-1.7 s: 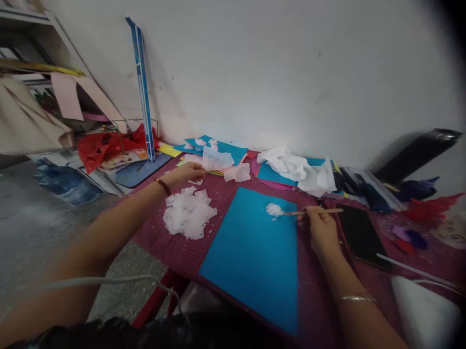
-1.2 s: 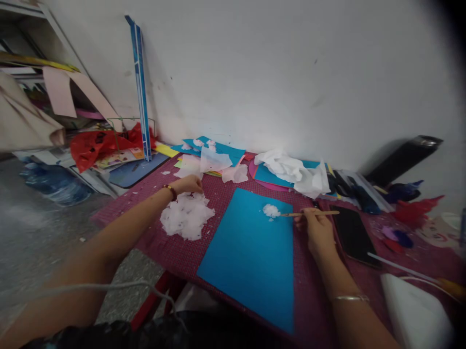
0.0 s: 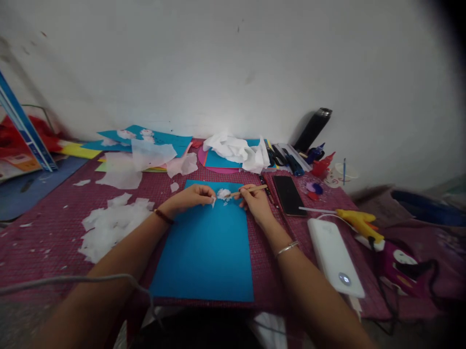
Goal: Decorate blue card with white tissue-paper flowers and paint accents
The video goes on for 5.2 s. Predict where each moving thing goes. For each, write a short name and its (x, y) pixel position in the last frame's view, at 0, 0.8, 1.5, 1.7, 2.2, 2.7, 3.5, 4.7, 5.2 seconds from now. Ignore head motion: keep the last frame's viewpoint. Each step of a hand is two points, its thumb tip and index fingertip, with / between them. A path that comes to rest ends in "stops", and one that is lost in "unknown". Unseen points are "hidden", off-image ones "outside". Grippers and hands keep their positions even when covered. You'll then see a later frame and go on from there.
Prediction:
small white tissue piece: (213, 202) (222, 196) hidden hidden hidden hidden hidden hidden hidden
small white tissue piece: (174, 187) (174, 187) (174, 187) (174, 187) (194, 196) (218, 205) (232, 203) hidden hidden
left hand: (215, 202)/(214, 202) (220, 199)/(220, 201) (199, 185)/(203, 185) (177, 178)/(178, 180) (179, 182)/(181, 183) (218, 203)/(218, 203) (227, 201)/(226, 204) (224, 191)/(224, 190) (205, 192)/(208, 191)
right hand: (241, 188)/(240, 192) (239, 189)/(239, 193) (245, 187)/(245, 191) (248, 185)/(249, 190) (251, 185)/(250, 190) (243, 185)/(242, 189) (246, 184)/(245, 188) (246, 186)/(244, 190) (249, 186)/(251, 190)

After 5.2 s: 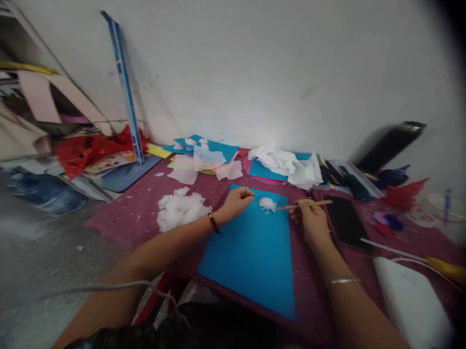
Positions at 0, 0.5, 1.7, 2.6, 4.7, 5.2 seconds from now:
wooden paintbrush: (305, 205) (302, 206) (300, 204) (292, 205) (299, 206) (300, 206)
small white tissue piece: (181, 192) (181, 192) (226, 189) (262, 203) hidden hidden
left hand: (249, 197)/(252, 197) (188, 187)/(184, 189) (230, 188)/(229, 189) (261, 206)/(259, 203) unknown
right hand: (297, 200)/(298, 204) (294, 201)/(295, 206) (297, 200)/(294, 206) (285, 200)/(286, 204) (292, 203)/(292, 206) (292, 203)/(291, 206)

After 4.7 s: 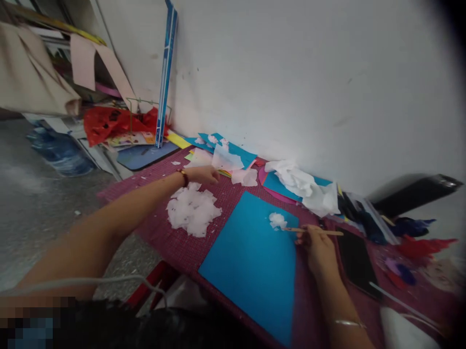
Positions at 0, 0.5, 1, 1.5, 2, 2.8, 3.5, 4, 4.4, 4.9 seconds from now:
small white tissue piece: hidden hidden (251, 205) (278, 226) (280, 221) hidden hidden hidden hidden hidden
small white tissue piece: hidden hidden (243, 197) (243, 197) (243, 197) (243, 197) (202, 185) (283, 187) (320, 223) (298, 220)
right hand: (306, 226)/(304, 229) (306, 226)/(303, 228) (308, 224)/(303, 228) (315, 223)/(309, 227) (306, 223)/(301, 227) (314, 223)/(310, 228) (309, 225)/(306, 228) (309, 225)/(305, 229) (304, 224)/(301, 229) (308, 223)/(305, 227)

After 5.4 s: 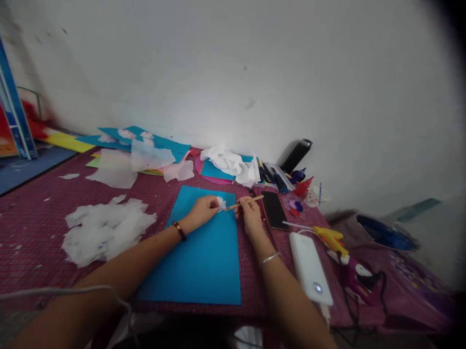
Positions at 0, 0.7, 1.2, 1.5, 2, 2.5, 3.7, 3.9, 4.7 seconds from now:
small white tissue piece: (117, 200) (117, 200) (117, 200) (116, 199) (115, 199) (154, 174) (225, 204) hidden hidden
left hand: (218, 209)/(217, 210) (216, 206)/(217, 205) (216, 203)/(216, 203) (187, 184)/(186, 186) (123, 197)/(117, 198) (153, 179)/(146, 183) (219, 205)/(218, 208) (220, 197)/(218, 198) (216, 195)/(221, 196)

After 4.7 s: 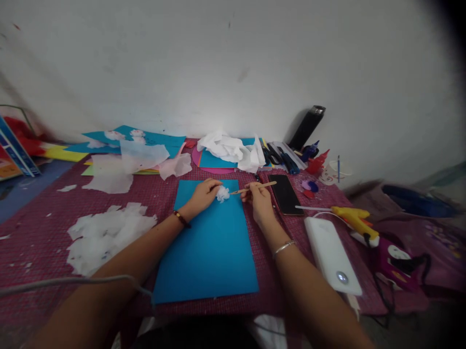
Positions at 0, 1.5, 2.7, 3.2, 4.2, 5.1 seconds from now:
left hand: (218, 188)/(223, 188) (214, 191)/(220, 185) (221, 199)/(225, 193) (223, 201)/(221, 190) (121, 196)/(122, 196) (212, 183)/(205, 184)
right hand: (250, 183)/(248, 188) (242, 184)/(237, 187) (245, 183)/(241, 186) (246, 184)/(241, 186) (246, 187)/(243, 189) (245, 186)/(242, 194)

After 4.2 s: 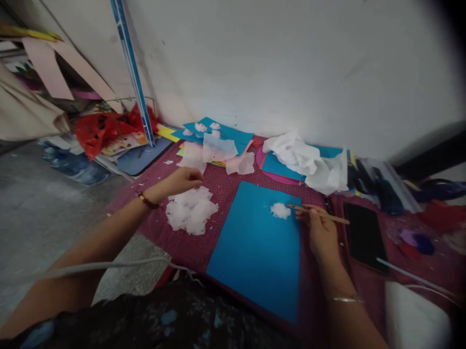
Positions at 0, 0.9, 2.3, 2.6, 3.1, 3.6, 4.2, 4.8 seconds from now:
wooden paintbrush: (319, 214) (320, 216) (313, 217) (308, 217) (310, 217) (327, 220) (322, 230) (330, 231)
small white tissue piece: hidden (277, 197) (279, 213) (279, 210) (279, 211) (285, 227) stops
left hand: (203, 182)/(202, 182) (277, 197)/(269, 194) (275, 213)/(273, 212) (275, 210)/(274, 211) (273, 207)/(273, 208) (232, 176)/(230, 177) (282, 206)/(280, 206) (283, 229)/(284, 226)
right hand: (311, 209)/(305, 208) (312, 210)/(305, 216) (304, 209)/(300, 215) (298, 210)/(294, 215) (300, 212)/(296, 215) (319, 212)/(315, 220) (312, 222)/(306, 228) (325, 223)/(317, 227)

